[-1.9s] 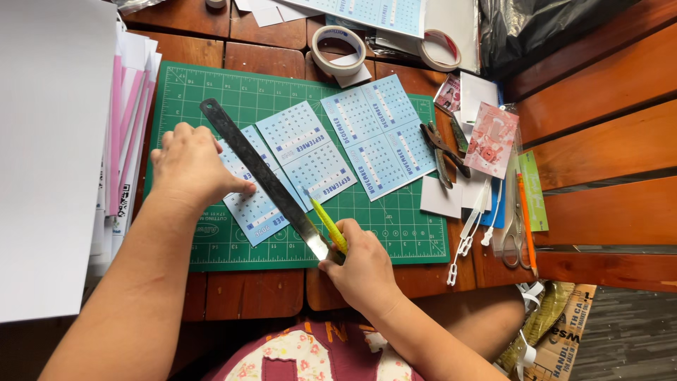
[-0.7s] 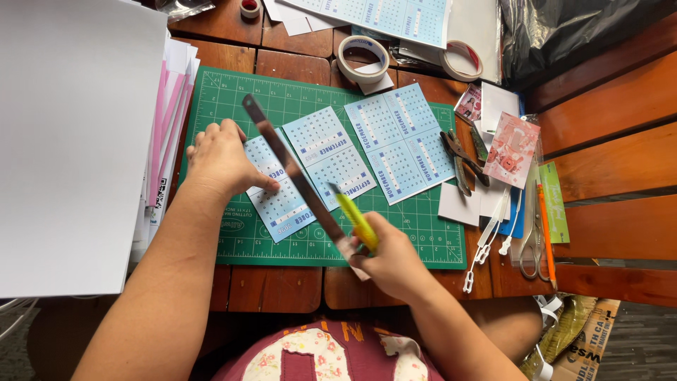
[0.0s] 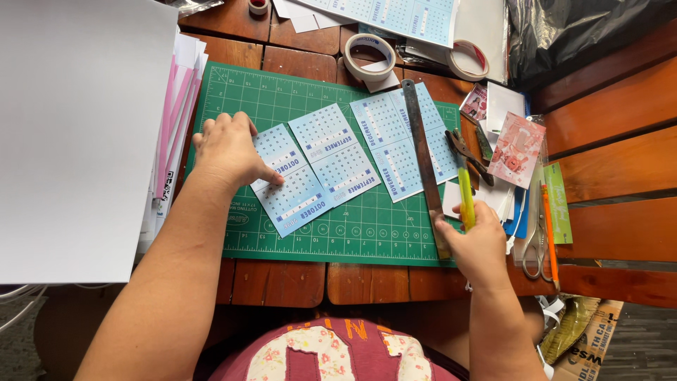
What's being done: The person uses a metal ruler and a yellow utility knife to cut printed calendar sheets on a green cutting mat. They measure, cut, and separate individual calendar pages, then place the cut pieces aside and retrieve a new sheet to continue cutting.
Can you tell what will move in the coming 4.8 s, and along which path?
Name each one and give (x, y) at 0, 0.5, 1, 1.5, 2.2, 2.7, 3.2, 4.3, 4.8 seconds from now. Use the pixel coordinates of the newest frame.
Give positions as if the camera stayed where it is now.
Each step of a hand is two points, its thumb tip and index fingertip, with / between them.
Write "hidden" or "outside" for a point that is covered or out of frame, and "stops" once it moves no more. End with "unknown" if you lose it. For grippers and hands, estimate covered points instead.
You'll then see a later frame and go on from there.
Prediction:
yellow utility knife: (465, 193) (372, 138) (368, 131) (380, 128) (401, 152) (397, 146) (398, 148) (383, 142) (387, 136)
blue September calendar strip: (334, 155) (333, 152) (333, 149) (314, 185) (313, 169) (310, 163) (310, 156) (304, 155) (307, 178)
blue October calendar strip: (286, 180) (294, 192) (287, 210) (271, 214) hidden hidden hidden hidden hidden
left hand: (283, 181)/(253, 137) (273, 181)/(255, 159) (241, 204)/(239, 188) (233, 150)/(246, 155) (276, 173)/(268, 166) (272, 165)/(263, 152) (272, 158)/(271, 156) (271, 159)/(271, 156) (268, 173)/(273, 159)
right hand: (439, 224)/(456, 211) (350, 187)/(376, 161) (349, 186)/(370, 153) (347, 172)/(355, 148) (352, 169)/(379, 166) (353, 157)/(373, 160) (355, 157)/(373, 160) (367, 142)/(369, 117) (358, 159)/(363, 154)

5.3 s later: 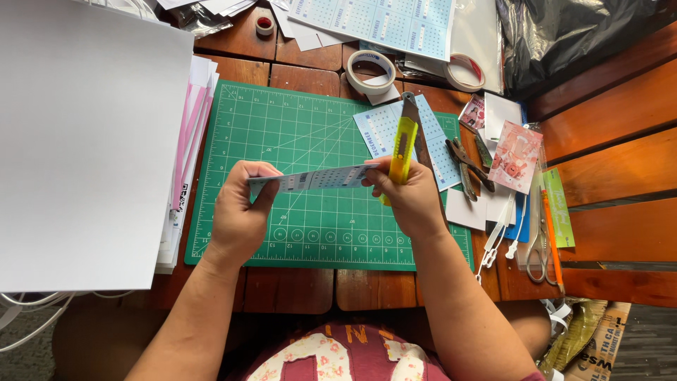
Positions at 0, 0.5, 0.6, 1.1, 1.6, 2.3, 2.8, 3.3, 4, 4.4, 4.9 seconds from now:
metal ruler: (425, 161) (425, 161) (425, 161) (425, 161) (425, 161) (426, 173) (333, 192) (326, 199) (334, 187) stops
yellow utility knife: (402, 148) (382, 156) (380, 151) (353, 149) (423, 175) (454, 212) (376, 239) (360, 249) stops
left hand: (279, 180)/(276, 180) (276, 188)/(273, 181) (275, 192)/(260, 175) (283, 202)/(266, 162) (294, 197)/(301, 190) (291, 197)/(299, 191) (296, 192)/(295, 189) (304, 199)/(293, 168) (308, 205)/(292, 167) stops
right hand: (363, 174)/(367, 166) (358, 179)/(360, 173) (357, 173)/(364, 166) (346, 165)/(348, 160) (400, 192)/(415, 187) (438, 233)/(447, 225) (355, 264)/(358, 251) (345, 276)/(343, 252) stops

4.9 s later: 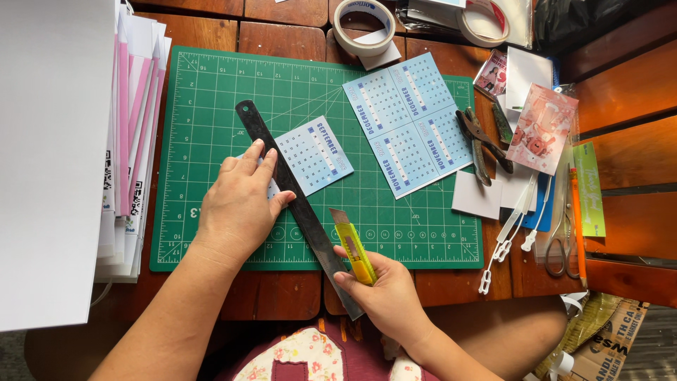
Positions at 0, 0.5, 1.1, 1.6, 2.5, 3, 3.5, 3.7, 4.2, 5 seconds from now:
metal ruler: (298, 207) (300, 207) (302, 206) (302, 206) (287, 211) (270, 220) (271, 215) (271, 215) (276, 215) (276, 213)
yellow utility knife: (354, 249) (352, 249) (353, 249) (353, 248) (380, 214) (287, 166) (273, 167) (272, 168) (280, 185) (308, 229)
left hand: (292, 196)/(271, 151) (291, 196)/(272, 151) (292, 196)/(271, 150) (292, 196)/(272, 150) (292, 199)/(270, 153) (289, 201)/(267, 154) (297, 189)/(275, 152) (291, 185)/(274, 153) (294, 188)/(275, 154) (292, 196)/(272, 170)
right hand: (337, 275)/(333, 252) (337, 276)/(332, 251) (337, 275)/(332, 251) (337, 275)/(331, 253) (369, 226)/(379, 195) (294, 185)/(291, 149) (287, 192)/(279, 153) (287, 191)/(279, 153) (293, 207)/(287, 171) (321, 258)/(316, 216)

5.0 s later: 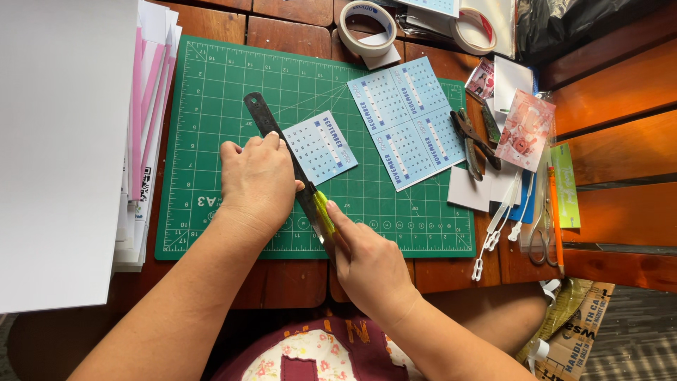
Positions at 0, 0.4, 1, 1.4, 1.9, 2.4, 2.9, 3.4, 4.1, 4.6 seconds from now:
metal ruler: (304, 193) (306, 197) (306, 197) (304, 199) (303, 202) (302, 202) (303, 203) (296, 205) (274, 193) (281, 184)
yellow utility knife: (325, 214) (379, 222) (431, 196) (404, 219) (415, 233) stops
blue September calendar strip: (303, 158) (303, 158) (303, 158) (303, 158) (303, 158) (303, 158) (303, 158) (303, 158) (303, 158) (276, 182)
small blue September calendar card: hidden (319, 149) (319, 149) (319, 149) (316, 149) (316, 147) (320, 142) (319, 55) (220, 38) (220, 38)
left hand: (300, 186)/(281, 160) (302, 187)/(279, 148) (297, 187)/(278, 146) (297, 188)/(278, 146) (297, 188)/(278, 146) (297, 188)/(277, 145) (297, 188)/(278, 145) (296, 188)/(277, 144) (294, 188)/(275, 142) (262, 179)/(267, 165)
right hand: (334, 243)/(330, 203) (380, 245)/(389, 197) (426, 202)/(409, 219) (405, 220)/(414, 213) (325, 145)/(347, 131) (332, 133)/(343, 128) (331, 130)/(332, 131) (338, 59)/(331, 46) (238, 51)/(255, 30) (300, 209)/(289, 200)

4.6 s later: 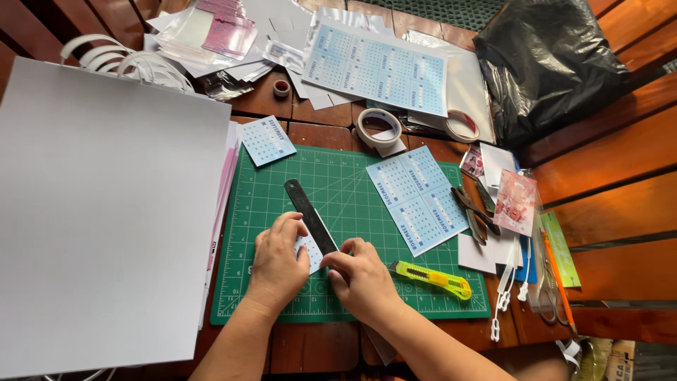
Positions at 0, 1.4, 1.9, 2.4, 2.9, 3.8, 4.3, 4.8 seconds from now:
metal ruler: (331, 254) (370, 251) stops
blue September calendar strip: (308, 252) (309, 242) (307, 236) (314, 236) (312, 238) (314, 240) (313, 129) (315, 129)
left hand: (300, 249)/(305, 237) (303, 245)/(288, 221) (303, 246)/(290, 233) (304, 249)/(297, 241) (303, 246)/(289, 243) (309, 249)/(292, 207) (298, 224)/(276, 199) (297, 225)/(279, 200)
right hand: (332, 275)/(323, 267) (312, 229)/(328, 213) (327, 236)/(324, 231) (317, 245)/(327, 227) (305, 251)/(331, 210) (331, 229)/(336, 215) (341, 123)/(323, 113) (358, 116)/(356, 114)

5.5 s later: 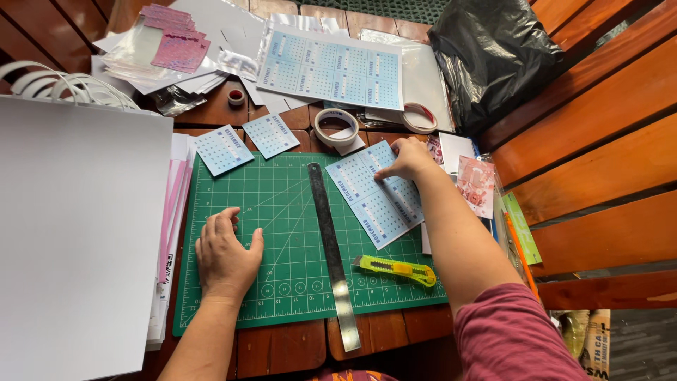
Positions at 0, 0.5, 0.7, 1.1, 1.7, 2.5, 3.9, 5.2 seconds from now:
metal ruler: (332, 253) (332, 253) (332, 253) (332, 253) (332, 253) (354, 260) (379, 237) (335, 241)
yellow utility knife: (396, 269) (396, 269) (396, 269) (396, 269) (398, 257) (394, 307) (416, 302) (387, 295)
blue November-December calendar sheet: (381, 193) (382, 165) (408, 140) (321, 237) (266, 255) (272, 260) (300, 247) (304, 231)
left hand: (257, 234)/(237, 213) (257, 232)/(238, 212) (280, 238)/(252, 213) (296, 250)/(272, 239) (233, 272)/(184, 236) (221, 237)/(223, 210) (316, 214)/(313, 190) (337, 252)/(315, 193)
right hand: (377, 177)/(394, 148) (406, 138)/(408, 122) (448, 139)/(460, 128) (374, 245)/(387, 220) (401, 278)/(405, 261) (381, 327)/(399, 334) (396, 311)/(397, 270) (376, 299)/(368, 283)

